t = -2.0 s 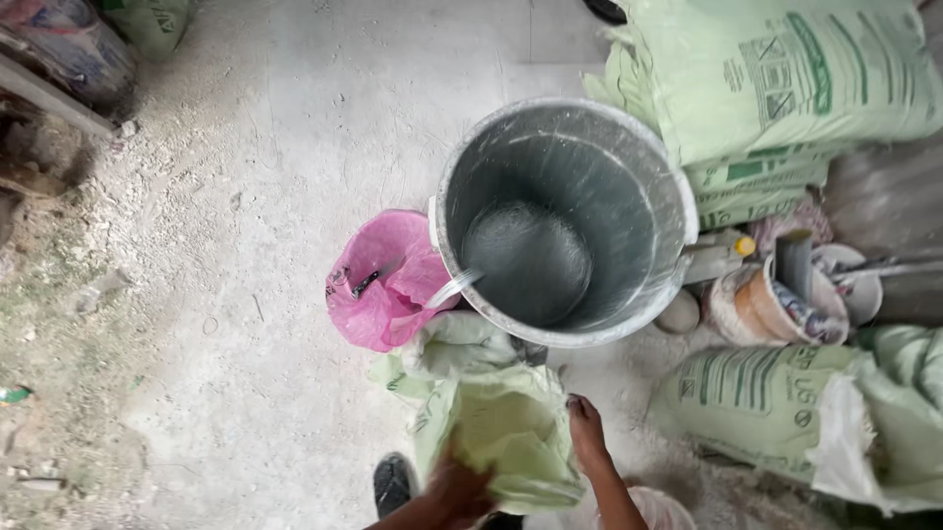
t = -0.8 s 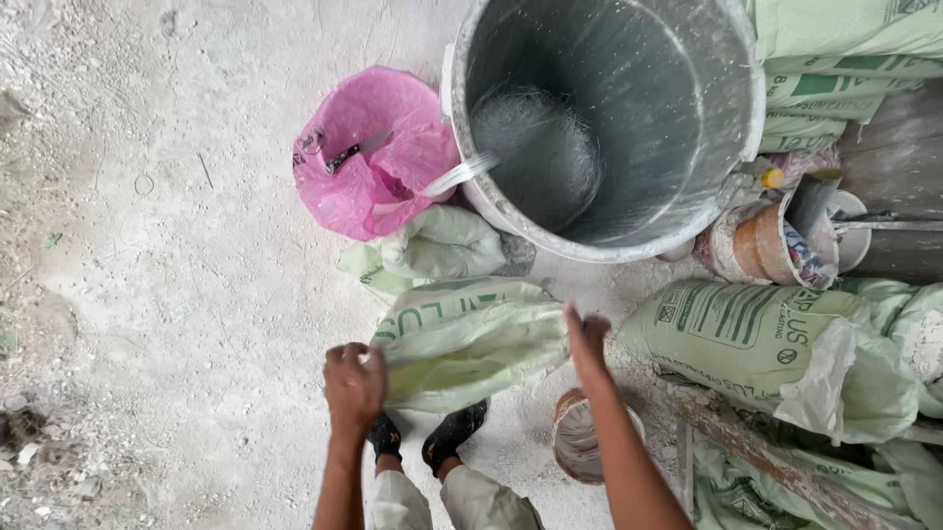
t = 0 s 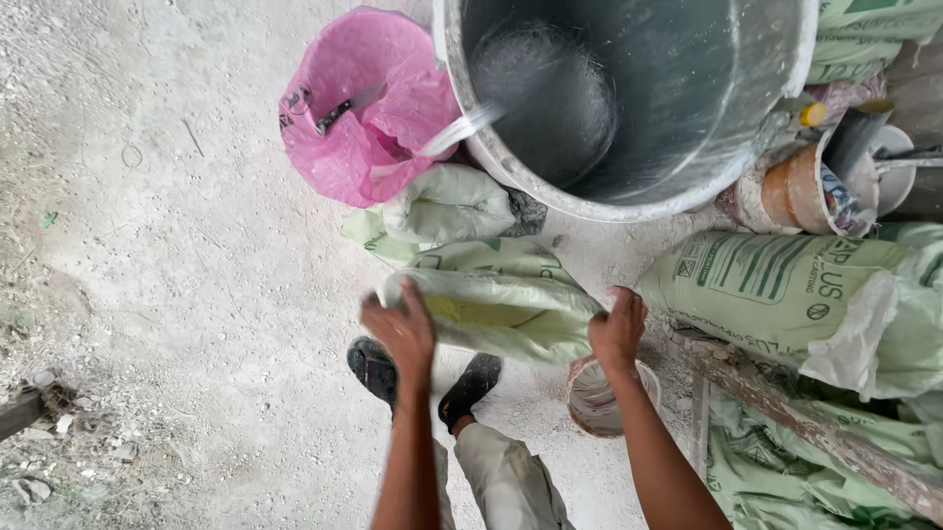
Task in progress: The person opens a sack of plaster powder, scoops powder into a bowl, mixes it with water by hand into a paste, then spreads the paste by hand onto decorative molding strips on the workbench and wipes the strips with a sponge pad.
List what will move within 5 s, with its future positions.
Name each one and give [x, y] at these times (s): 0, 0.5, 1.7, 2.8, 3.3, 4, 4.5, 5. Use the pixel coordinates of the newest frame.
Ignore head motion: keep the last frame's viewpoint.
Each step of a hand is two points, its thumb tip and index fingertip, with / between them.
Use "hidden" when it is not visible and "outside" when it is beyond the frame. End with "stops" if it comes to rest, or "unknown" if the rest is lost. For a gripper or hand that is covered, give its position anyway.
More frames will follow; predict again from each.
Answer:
open light green sack of plaster powder: [495, 305] [480, 304] [483, 320] stops
small plaster-coated orange mixing bucket: [610, 395] [610, 395] [610, 395] [610, 395] [607, 406] [553, 400] [526, 418] outside
left hand: [405, 269]/[370, 281] [405, 319]/[426, 324] [427, 296]/[422, 288] [498, 464]/[497, 461] [586, 409]/[579, 391] [519, 402]/[519, 387] [478, 415]/[482, 395] outside
right hand: [588, 308]/[602, 282] [558, 222]/[557, 222] [425, 278]/[440, 264] [600, 434]/[571, 415] [627, 386]/[609, 384] [570, 386]/[570, 381] [564, 432]/[558, 425] [564, 520]/[577, 507]

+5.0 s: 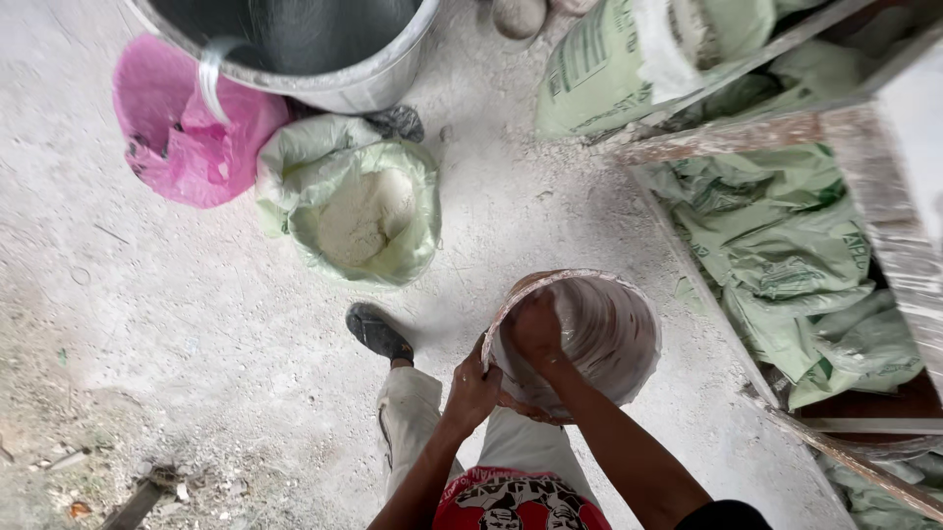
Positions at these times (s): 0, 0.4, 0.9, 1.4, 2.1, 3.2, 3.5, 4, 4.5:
small plaster-coated orange mixing bucket: [572, 346] [605, 345] [619, 309] [552, 291] [463, 312] [490, 296] [521, 286] [538, 285] [546, 282]
left hand: [491, 368]/[491, 332] [525, 387]/[524, 347] [549, 382]/[543, 344] [487, 356]/[471, 325] [410, 350]/[395, 326] [429, 347]/[415, 321] [452, 337]/[440, 307] [466, 331]/[455, 297] [466, 340]/[456, 299]
right hand: [508, 309]/[519, 298] [578, 340]/[589, 300] [600, 284]/[590, 256] [535, 266]/[531, 256] [335, 207]/[344, 205] [454, 269]/[457, 261] [479, 280]/[493, 252] [483, 269]/[490, 245] [526, 269]/[526, 240]

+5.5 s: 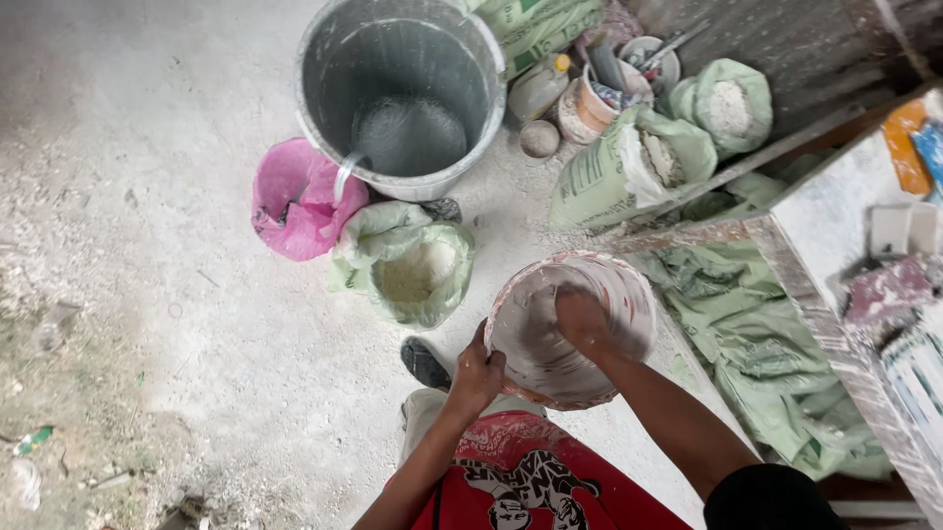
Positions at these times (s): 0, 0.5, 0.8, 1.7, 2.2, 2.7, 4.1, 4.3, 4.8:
small plaster-coated orange mixing bucket: [570, 330] [592, 343] [570, 335] [442, 377] [417, 412] [432, 389] [689, 367] [710, 365] [697, 360]
left hand: [497, 353]/[488, 320] [515, 356]/[510, 323] [498, 356]/[495, 321] [397, 416]/[388, 391] [378, 454]/[368, 441] [385, 432]/[380, 411] [619, 377]/[611, 343] [638, 377]/[631, 342] [629, 381]/[608, 347]
right hand: [550, 325]/[560, 286] [556, 315]/[559, 292] [543, 318]/[557, 290] [412, 264]/[405, 274] [399, 295]/[403, 295] [430, 274]/[431, 279] [623, 344]/[643, 323] [632, 353]/[640, 322] [646, 356]/[648, 327]

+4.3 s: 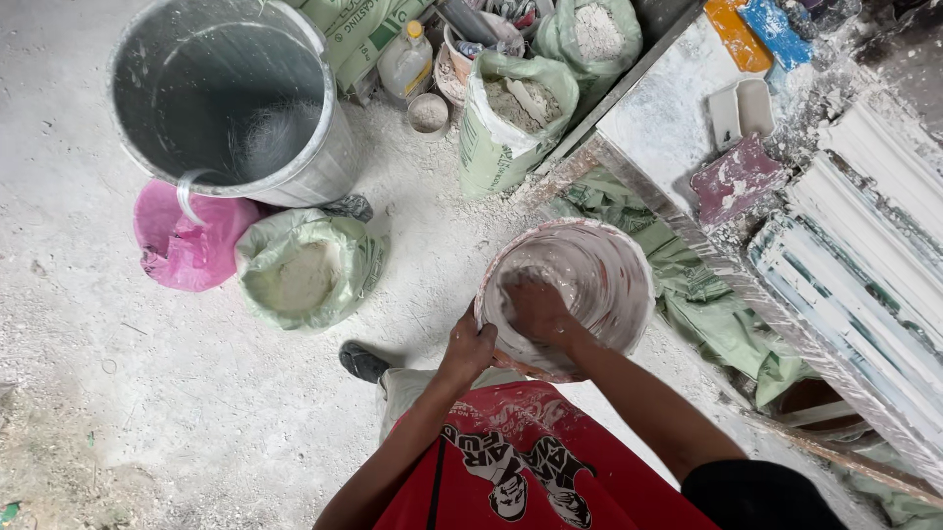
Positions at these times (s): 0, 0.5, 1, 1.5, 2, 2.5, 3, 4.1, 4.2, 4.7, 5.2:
small plaster-coated orange mixing bucket: [564, 299] [556, 297] [556, 297] [561, 297] [544, 299] [538, 299] [545, 291] [673, 148] [674, 140] [681, 141] [687, 142]
left hand: [491, 329]/[488, 295] [486, 334]/[471, 305] [485, 331]/[473, 300] [489, 331]/[475, 301] [474, 331]/[462, 301] [470, 332]/[456, 301] [476, 325]/[463, 292] [589, 170]/[578, 134] [590, 158]/[584, 127] [603, 145]/[593, 122] [609, 136]/[600, 114]
right hand: [506, 305]/[510, 272] [527, 305]/[525, 274] [510, 318]/[496, 281] [533, 303]/[523, 273] [492, 311]/[488, 292] [507, 296]/[498, 270] [494, 301]/[488, 274] [597, 165]/[598, 154] [595, 169]/[593, 159] [637, 162]/[640, 141] [632, 152]/[640, 129]

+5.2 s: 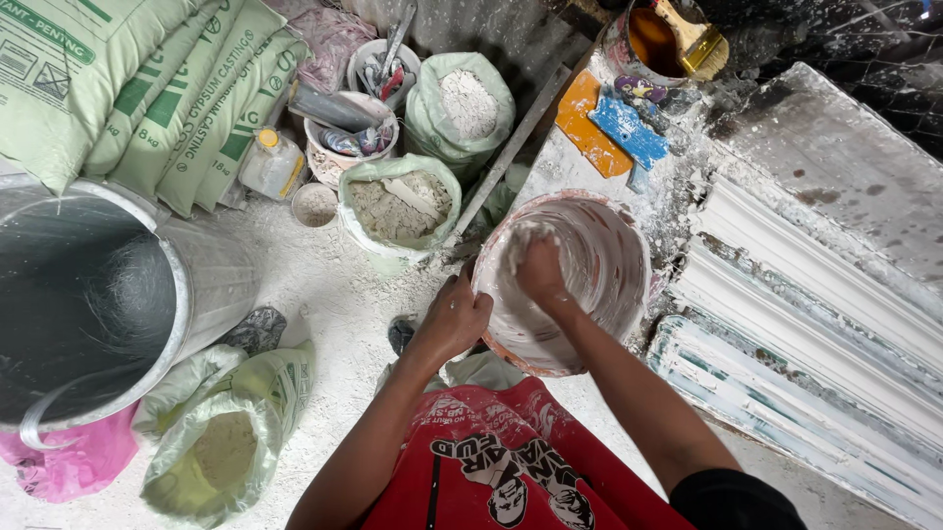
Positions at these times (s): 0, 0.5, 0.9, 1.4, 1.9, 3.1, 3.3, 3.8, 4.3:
left hand: [484, 295]/[471, 259] [490, 299]/[482, 257] [498, 297]/[485, 253] [501, 306]/[486, 250] [500, 306]/[484, 254] [496, 315]/[484, 258] stops
right hand: [519, 260]/[522, 234] [544, 294]/[548, 255] [530, 286]/[527, 261] [508, 290]/[504, 273] [552, 280]/[553, 256] [542, 280]/[546, 256] [532, 293]/[532, 274] [509, 306]/[506, 288] [544, 280]/[546, 266]

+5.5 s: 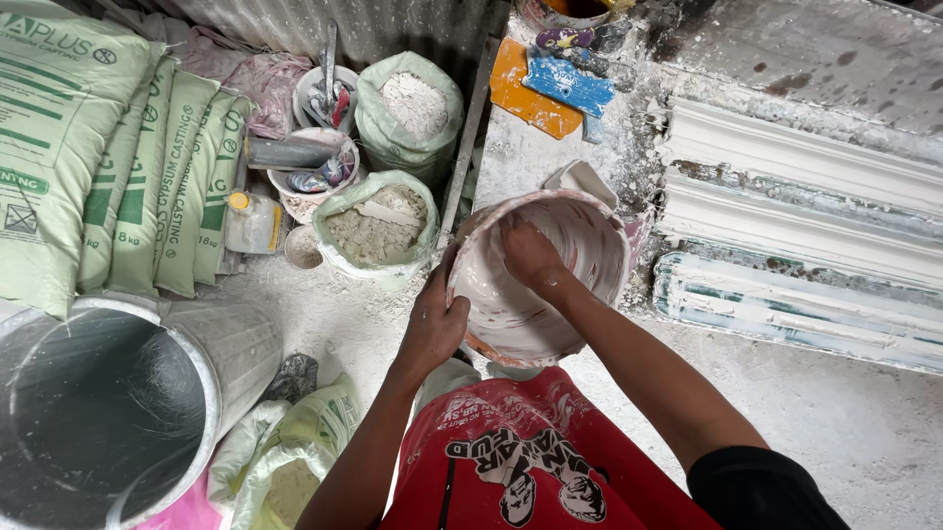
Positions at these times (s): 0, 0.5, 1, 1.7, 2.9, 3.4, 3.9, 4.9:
small plaster-coated orange mixing bucket: [539, 278] [544, 283] [543, 275] [578, 300] outside outside outside outside
left hand: [459, 298]/[451, 244] [471, 297]/[465, 237] [473, 292]/[475, 229] [513, 339]/[532, 280] outside/[885, 506] outside outside outside
right hand: [509, 257]/[506, 235] [503, 269]/[503, 257] [520, 244]/[514, 221] [505, 271]/[495, 266] outside/[856, 528] outside outside outside

